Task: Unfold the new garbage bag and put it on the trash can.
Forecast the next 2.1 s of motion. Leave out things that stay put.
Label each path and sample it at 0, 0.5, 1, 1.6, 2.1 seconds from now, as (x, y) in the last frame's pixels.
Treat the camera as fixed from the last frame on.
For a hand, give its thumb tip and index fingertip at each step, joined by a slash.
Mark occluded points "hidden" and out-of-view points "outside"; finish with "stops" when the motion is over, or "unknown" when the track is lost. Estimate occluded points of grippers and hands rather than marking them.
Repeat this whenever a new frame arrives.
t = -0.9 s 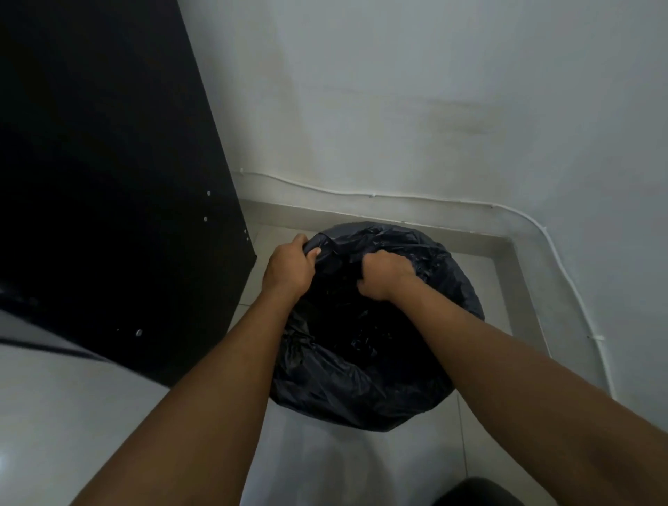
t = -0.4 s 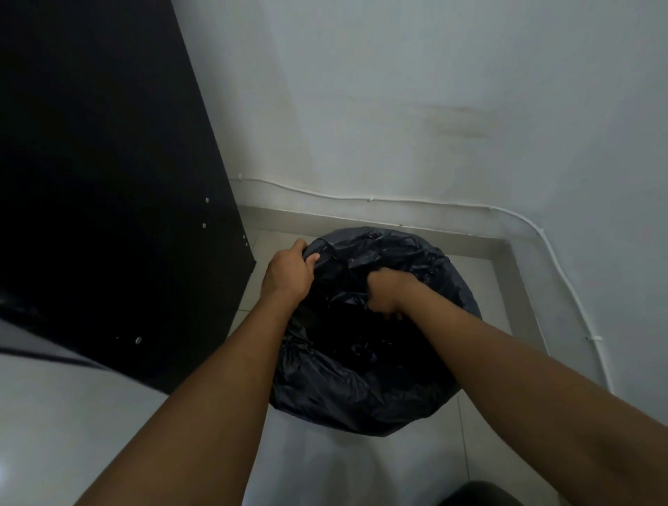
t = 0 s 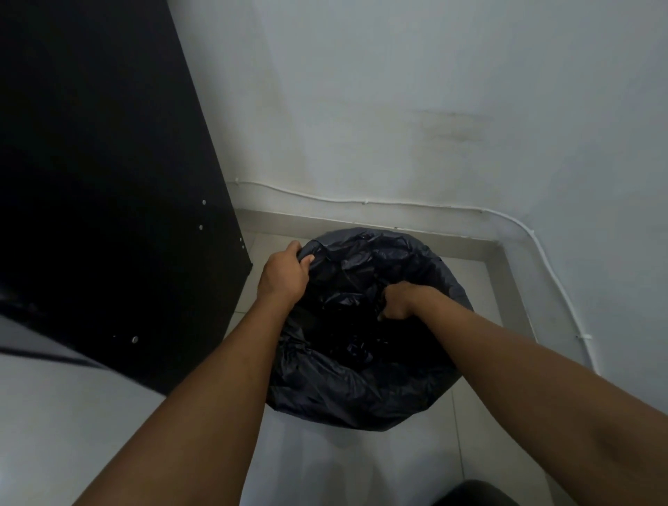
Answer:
trash can lined with black garbage bag: (365, 328) (360, 332) (363, 337) (359, 331) (335, 300)
left hand: (308, 252)/(299, 258) (310, 253)/(300, 261) (298, 265)/(272, 258) (283, 276)/(274, 277) (265, 248)/(254, 244)
right hand: (379, 317)/(386, 306) (421, 274)/(423, 274) (452, 289)/(473, 285) (439, 285)/(442, 283) (411, 255)/(413, 251)

